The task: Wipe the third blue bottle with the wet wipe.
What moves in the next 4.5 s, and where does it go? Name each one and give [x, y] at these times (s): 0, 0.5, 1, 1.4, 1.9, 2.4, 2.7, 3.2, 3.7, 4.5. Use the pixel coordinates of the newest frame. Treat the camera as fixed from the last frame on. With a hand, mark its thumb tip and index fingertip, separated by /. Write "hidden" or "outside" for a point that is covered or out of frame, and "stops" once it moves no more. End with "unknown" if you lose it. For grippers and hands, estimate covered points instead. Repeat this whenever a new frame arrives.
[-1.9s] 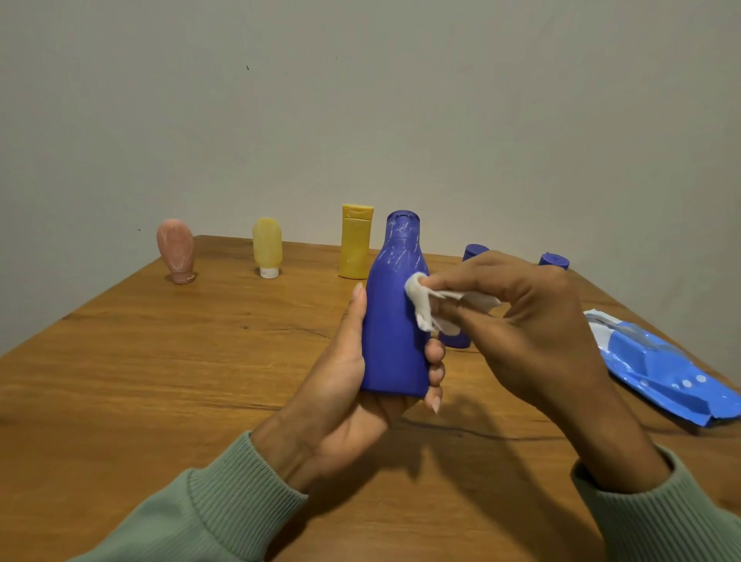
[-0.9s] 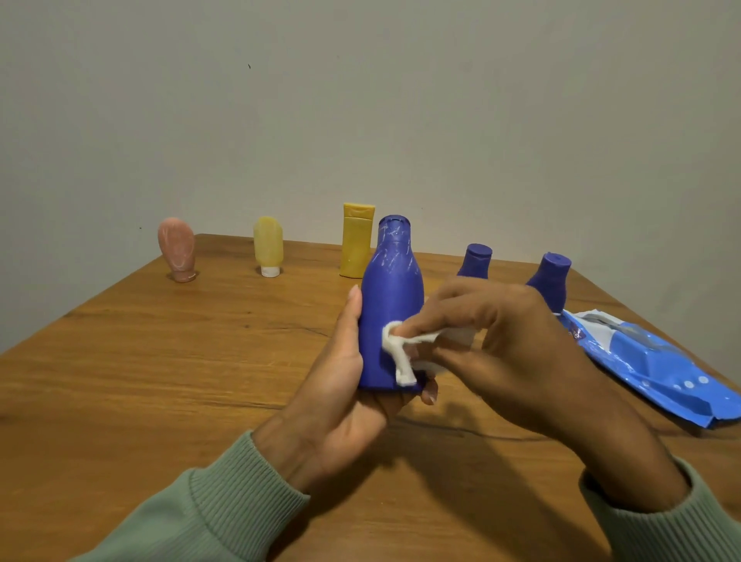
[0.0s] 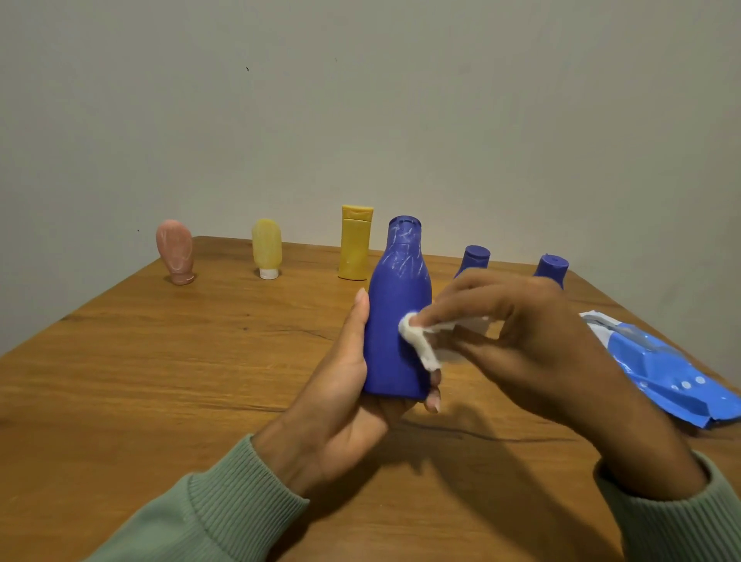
blue plastic bottle: [397, 312] [407, 320] [408, 321] [411, 326] [426, 328] [428, 332] [431, 333] [435, 334] [437, 326] [428, 334]
white wet wipe: [425, 337] [444, 294] [435, 301] [429, 311] [445, 285] [435, 282] [446, 274] [449, 272] [464, 266] [479, 250]
left hand: [370, 290]/[442, 311] [381, 291]/[452, 319] [383, 294]/[456, 329] [393, 299]/[451, 338] [404, 305]/[449, 342] [412, 312]/[447, 343] [412, 315]/[450, 345] [419, 313]/[451, 345] [422, 316]/[451, 343] [405, 295]/[482, 338]
right hand: [428, 335]/[410, 314] [439, 290]/[434, 261] [434, 297]/[429, 268] [434, 309]/[421, 281] [450, 288]/[440, 258] [450, 285]/[433, 254] [457, 279]/[443, 249] [460, 280]/[451, 252] [474, 284]/[463, 254] [479, 247]/[482, 216]

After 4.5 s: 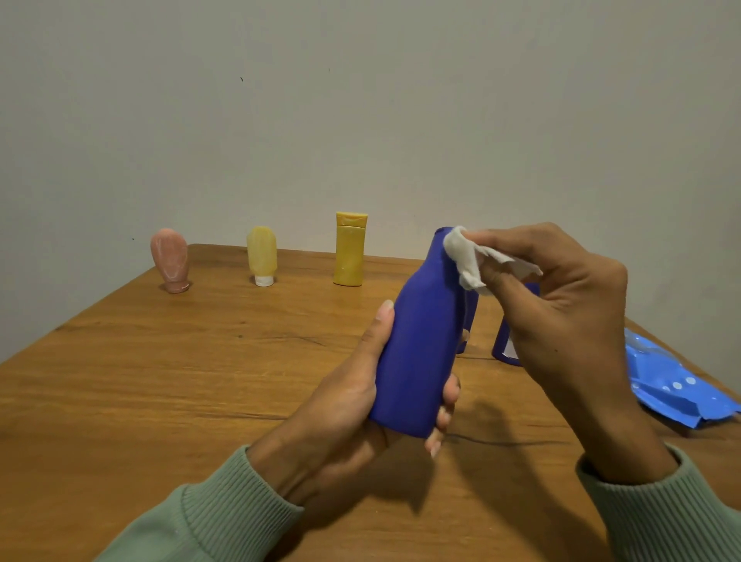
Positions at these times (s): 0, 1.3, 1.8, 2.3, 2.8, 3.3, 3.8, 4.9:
blue plastic bottle: [423, 340] [415, 332] [421, 338] [398, 317] [407, 331] [389, 318] [373, 323] [357, 327]
white wet wipe: [471, 257] [467, 272] [471, 259] [454, 293] [435, 299] [411, 337] [414, 368] [361, 359]
left hand: [400, 301]/[476, 343] [387, 299]/[468, 334] [395, 301]/[476, 344] [371, 289]/[452, 323] [381, 300]/[448, 338] [364, 291]/[440, 314] [367, 300]/[401, 315] [372, 310]/[375, 339]
right hand: [471, 254]/[473, 224] [469, 261]/[469, 251] [470, 252]/[473, 225] [462, 293]/[448, 273] [433, 299]/[428, 271] [414, 339]/[401, 315] [415, 367]/[400, 348] [363, 366]/[361, 344]

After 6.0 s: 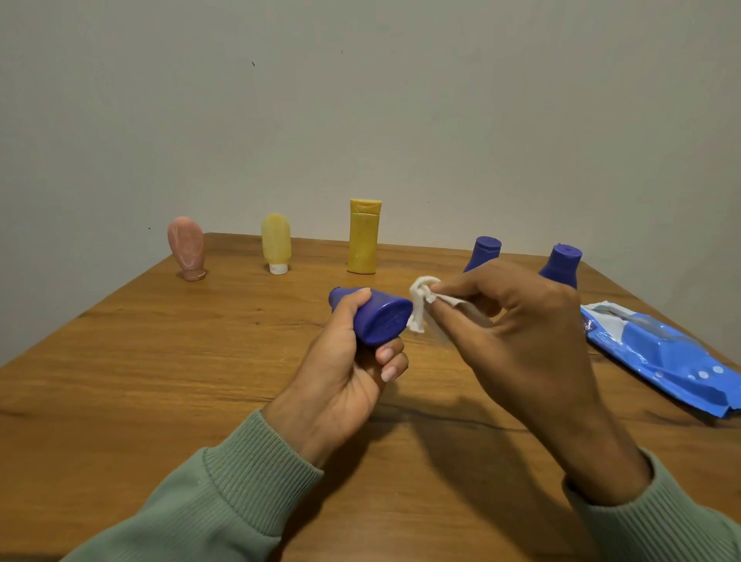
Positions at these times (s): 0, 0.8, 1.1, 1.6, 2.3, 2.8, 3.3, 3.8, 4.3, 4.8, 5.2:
blue plastic bottle: [373, 315] [371, 316] [371, 316] [378, 315] [378, 314] [376, 312] [377, 311] [380, 304] [401, 314] [401, 312] [399, 323]
white wet wipe: [425, 302] [410, 322] [400, 329] [441, 304] [401, 336] [388, 356] [380, 350] [460, 284] [463, 284] [480, 276] [434, 309]
left hand: [378, 290]/[388, 308] [378, 293]/[399, 313] [381, 293]/[402, 314] [380, 288]/[386, 301] [384, 291]/[406, 314] [384, 289]/[398, 313] [385, 291]/[398, 312] [387, 282]/[399, 302] [434, 340]/[414, 293] [415, 341]/[427, 308] [399, 351]/[431, 300]
right hand: [425, 307]/[428, 288] [409, 325]/[408, 316] [400, 333]/[400, 322] [441, 305]/[439, 290] [406, 337]/[397, 321] [387, 357]/[375, 346] [383, 351]/[379, 340] [462, 288]/[461, 262] [467, 282]/[466, 253] [492, 269]/[483, 241] [433, 310]/[424, 283]

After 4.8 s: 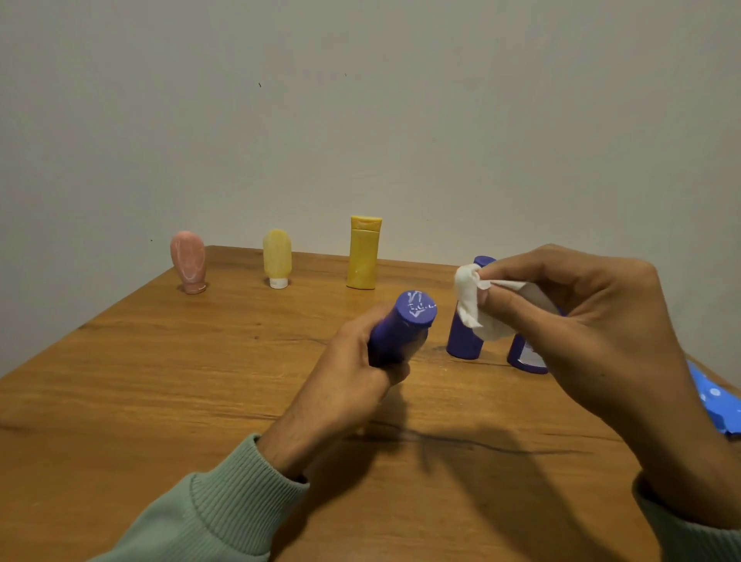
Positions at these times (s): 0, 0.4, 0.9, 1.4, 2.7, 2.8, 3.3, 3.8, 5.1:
blue plastic bottle: [399, 331] [398, 342] [407, 342] [397, 342] [397, 354] [402, 358] [413, 345] [406, 357] [405, 361]
white wet wipe: [477, 301] [432, 331] [447, 318] [434, 349] [428, 344] [435, 347] [461, 322] [433, 335] [436, 347]
left hand: [413, 360]/[425, 327] [398, 370]/[430, 320] [392, 370]/[423, 319] [390, 373]/[425, 318] [385, 374]/[428, 329] [391, 375]/[432, 329] [411, 375]/[439, 322] [414, 377]/[446, 333] [417, 380]/[448, 337]
right hand: [489, 295]/[480, 267] [432, 332]/[422, 305] [440, 321]/[435, 297] [431, 343]/[425, 328] [419, 341]/[419, 333] [421, 340]/[428, 337] [453, 317]/[445, 301] [436, 334]/[422, 315] [436, 344]/[423, 328]

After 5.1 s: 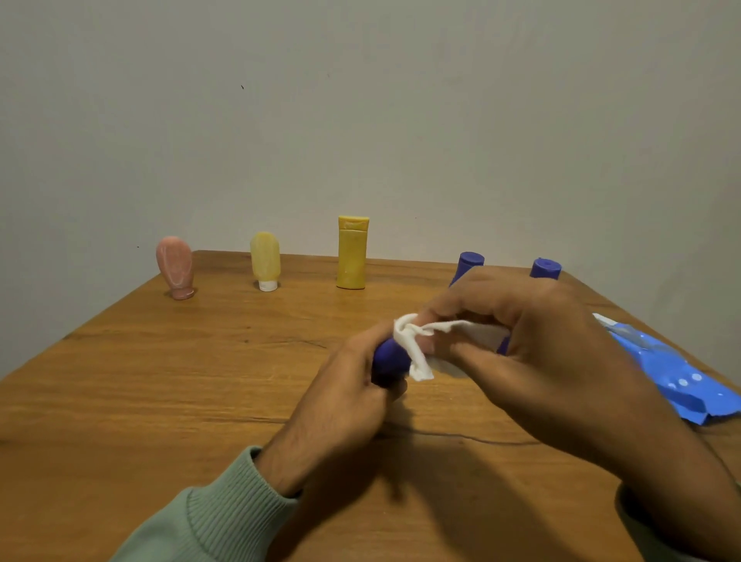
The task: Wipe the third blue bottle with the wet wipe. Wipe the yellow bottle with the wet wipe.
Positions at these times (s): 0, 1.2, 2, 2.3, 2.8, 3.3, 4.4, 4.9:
blue plastic bottle: [391, 358] [401, 300] [399, 298] [401, 290] stops
white wet wipe: [418, 342] [417, 353] [399, 364] [344, 359] [322, 309] [319, 302] [326, 292] [386, 288]
tall yellow bottle: [352, 253] [352, 253] [352, 253] [352, 253] [352, 253] [352, 250] [321, 229] [335, 245]
left hand: [404, 376]/[433, 332] [410, 319]/[406, 285] [392, 332]/[393, 288] [345, 310]/[348, 283] [345, 292]/[331, 259] [352, 291]/[341, 256] [333, 272]/[326, 245] [350, 293]/[355, 254]
right hand: [419, 339]/[404, 324] [410, 342]/[406, 336] [391, 353]/[385, 345] [335, 347]/[332, 342] [320, 296]/[317, 297] [317, 290]/[314, 289] [316, 278]/[315, 272] [379, 266]/[373, 264]

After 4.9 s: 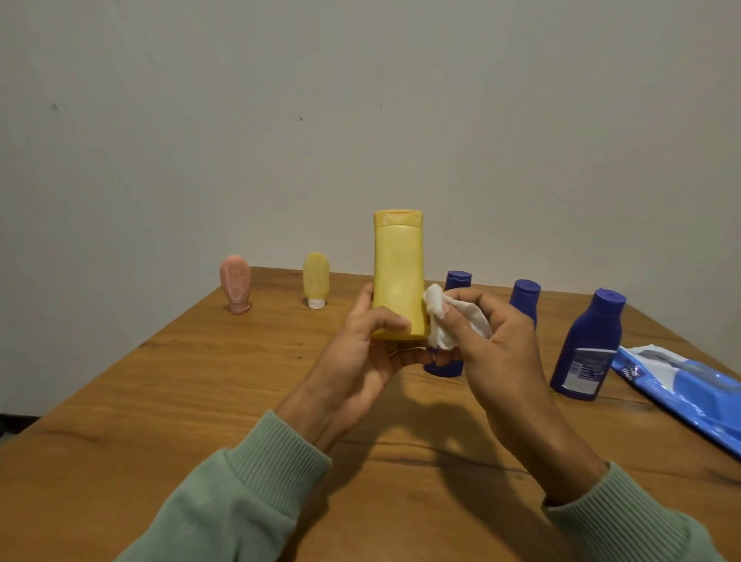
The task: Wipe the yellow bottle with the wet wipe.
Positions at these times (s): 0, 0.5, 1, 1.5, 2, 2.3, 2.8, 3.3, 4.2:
white wet wipe: [449, 319] [468, 320] [445, 352] [449, 372] [439, 391] [437, 381] [430, 411] [438, 387] [469, 362]
tall yellow bottle: [399, 275] [408, 306] [413, 316] [420, 322] [425, 324] [438, 323] [444, 331] [460, 335] [482, 354]
left hand: [411, 321]/[414, 282] [409, 315]/[438, 309] [389, 312]/[434, 321] [396, 322]/[435, 327] [396, 323]/[437, 335] [407, 325]/[451, 341] [421, 330]/[472, 354] [411, 328]/[476, 360] [461, 347]/[505, 362]
right hand: [443, 297]/[437, 294] [461, 309]/[460, 295] [439, 341]/[436, 322] [449, 365]/[442, 339] [441, 393]/[428, 369] [444, 386]/[433, 361] [436, 406]/[420, 388] [447, 384]/[429, 360] [459, 368]/[453, 347]

